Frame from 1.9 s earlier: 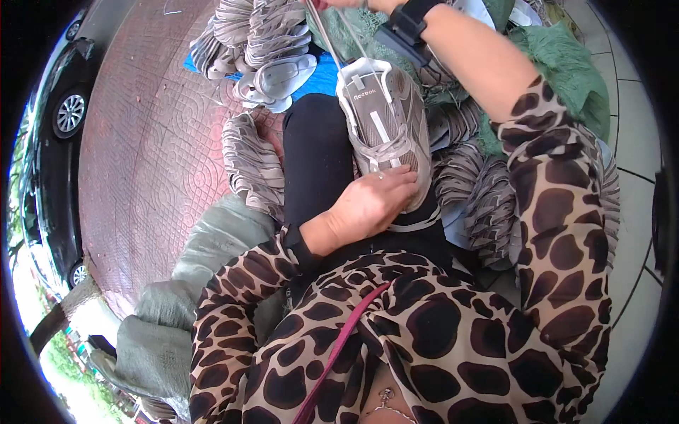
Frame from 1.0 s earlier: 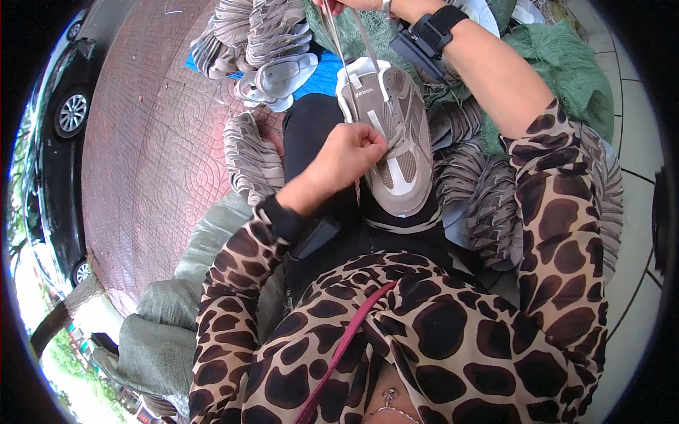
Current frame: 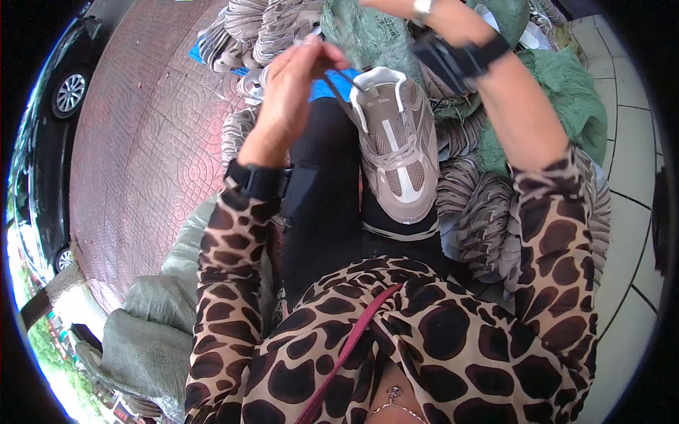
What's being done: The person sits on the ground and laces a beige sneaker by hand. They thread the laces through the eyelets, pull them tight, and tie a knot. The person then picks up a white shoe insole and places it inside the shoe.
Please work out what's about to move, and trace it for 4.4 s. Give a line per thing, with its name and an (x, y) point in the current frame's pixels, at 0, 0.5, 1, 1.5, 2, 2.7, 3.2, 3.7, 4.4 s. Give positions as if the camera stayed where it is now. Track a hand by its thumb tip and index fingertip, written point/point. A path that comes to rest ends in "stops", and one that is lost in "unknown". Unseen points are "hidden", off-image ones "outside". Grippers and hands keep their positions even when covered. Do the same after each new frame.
beige shoelace: (394, 157) (398, 161) (393, 165) (406, 150) (407, 152) (406, 151) (405, 155) (407, 147) (399, 146)
left hand: (322, 38)/(348, 54) (156, 84)/(181, 68) (110, 177)/(112, 178) (333, 118)/(340, 116) (370, 145)/(363, 143) (373, 156)/(367, 156) (378, 149)/(384, 132) (382, 150)/(371, 144) (371, 42)/(364, 42)
right hand: (338, 3)/(350, 20) (568, 2)/(570, 14) unknown

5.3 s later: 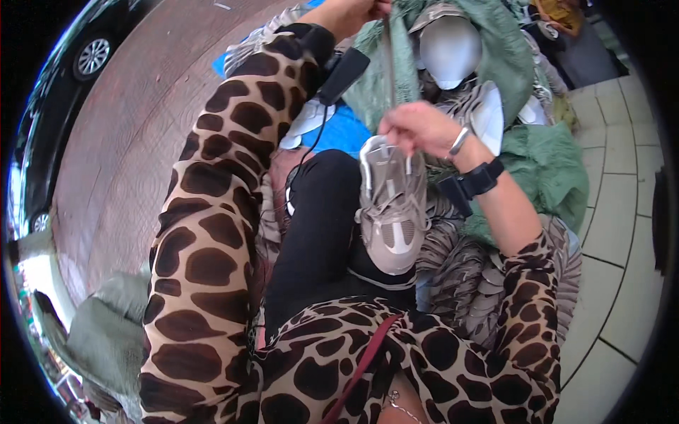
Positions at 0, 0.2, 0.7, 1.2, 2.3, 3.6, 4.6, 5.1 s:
beige sneaker: (393, 205) (393, 205) (393, 205) (393, 205) (391, 212) (394, 213) (401, 223) (401, 223)
left hand: outside (358, 34)/(358, 43) (407, 108)/(408, 128) (378, 33)/(377, 40) (372, 207)/(365, 200) (378, 211)/(383, 208) (377, 194)/(380, 184) (385, 196)/(381, 187)
right hand: (381, 102)/(375, 118) (416, 52)/(405, 61) (407, 45)/(393, 48) (377, 126)/(374, 141) (394, 142)/(389, 147) (394, 139)/(389, 143) (401, 136)/(388, 147) (393, 139)/(379, 147)

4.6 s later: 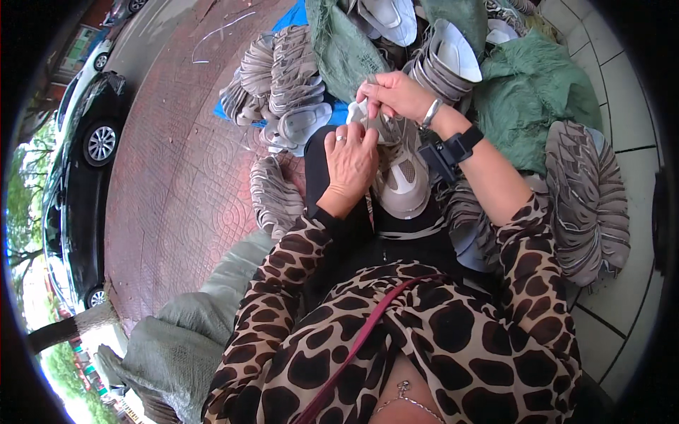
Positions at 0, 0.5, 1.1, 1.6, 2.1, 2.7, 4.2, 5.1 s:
left hand: (371, 148)/(369, 138) (381, 148)/(373, 141) (387, 154)/(378, 146) (383, 167)/(380, 158) (357, 166)/(352, 159) (360, 156)/(359, 150) (370, 153)/(367, 156) (402, 139)/(398, 137)
right hand: (361, 86)/(358, 101) (358, 92)/(352, 105) (362, 96)/(355, 109) (368, 117)/(365, 129) (370, 109)/(367, 122) (367, 85)/(365, 100) (362, 96)/(360, 110) (352, 90)/(359, 105)

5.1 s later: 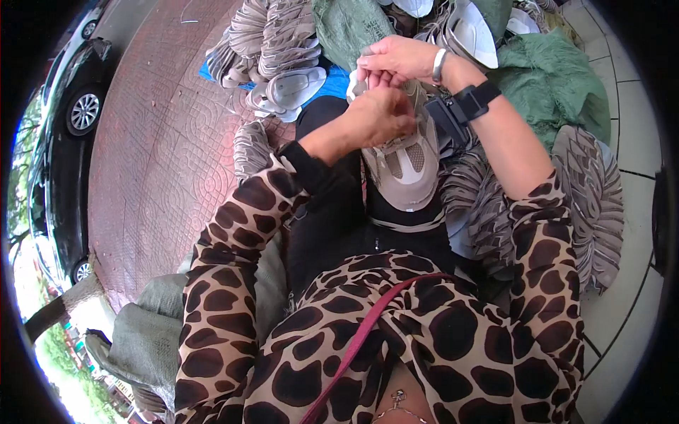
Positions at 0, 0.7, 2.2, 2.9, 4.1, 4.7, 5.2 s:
beige sneaker: (399, 143) (392, 131) (399, 132) (396, 133) (397, 131) (395, 130) (393, 135)
left hand: (410, 123)/(404, 120) (407, 210)/(427, 187) (399, 167)/(418, 145) (400, 130)/(388, 126) (411, 152)/(411, 135) (374, 130)/(368, 112) (397, 130)/(393, 131)
right hand: (358, 62)/(364, 79) (348, 21)/(359, 24) (336, 29)/(350, 36) (373, 43)/(375, 42) (381, 61)/(381, 61) (383, 45)/(378, 45) (410, 125)/(406, 116)

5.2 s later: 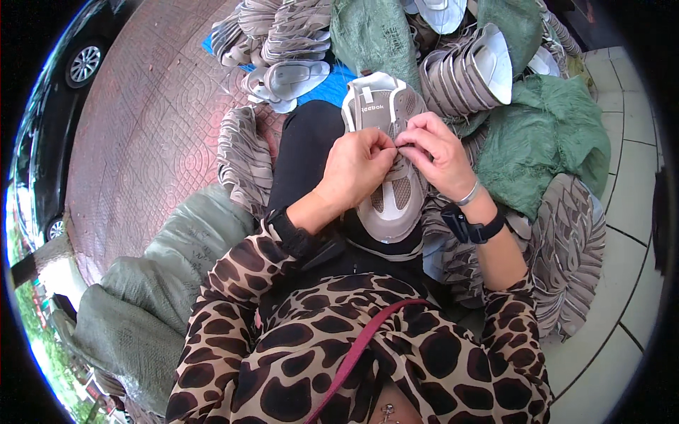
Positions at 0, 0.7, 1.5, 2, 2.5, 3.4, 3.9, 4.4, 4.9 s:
beige shoelace: (393, 162) (382, 166) (380, 167) (383, 165) (383, 165) (382, 164) (377, 158) (376, 159) (380, 155)
left hand: (392, 153)/(387, 152) (389, 90)/(413, 81) (361, 76)/(364, 71) (368, 85)/(372, 71) (396, 111)/(410, 96) outside (361, 79)/(338, 75) (364, 102)/(369, 104) (351, 66)/(376, 46)
right hand: (407, 151)/(405, 141) (406, 152)/(409, 117) (402, 150)/(401, 108) (416, 131)/(407, 105) (424, 127)/(426, 114) (402, 126)/(396, 119) (379, 118)/(377, 121) (399, 131)/(389, 123) (583, 103)/(574, 102)

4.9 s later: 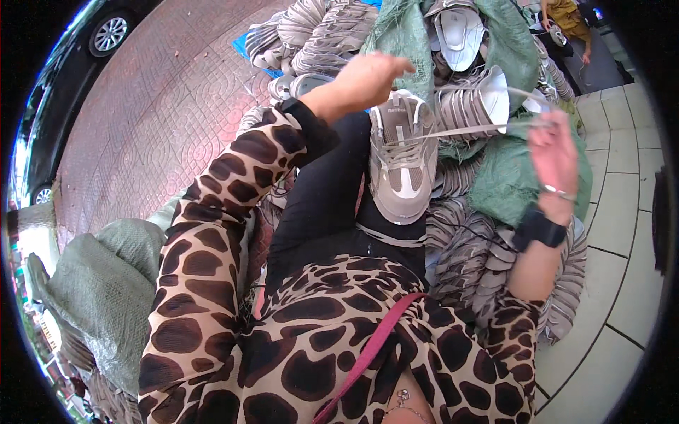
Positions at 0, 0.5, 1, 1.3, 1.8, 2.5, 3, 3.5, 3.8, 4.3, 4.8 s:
beige shoelace: (402, 152) (401, 157) (406, 154) (412, 153) (407, 153) (405, 154) (405, 159) (409, 157) (409, 158) (408, 158) (413, 161)
left hand: (393, 77)/(413, 66) (387, 103)/(408, 100) (304, 66)/(306, 65) (154, 121)/(156, 117) (165, 169)/(170, 164) (353, 124)/(358, 128) (378, 145)/(374, 145) (385, 148)/(378, 148) (381, 148)/(378, 148) (381, 148)/(378, 149) (390, 143)/(397, 131)
right hand: (561, 118)/(553, 117) (625, 199)/(622, 185) (633, 219)/(633, 211) (637, 240)/(638, 234) (544, 166)/(545, 150) (435, 141)/(424, 125) (437, 150)/(430, 135) (445, 141)/(433, 125) (441, 145)/(434, 131) (438, 141)/(431, 131) (442, 143)/(437, 132)

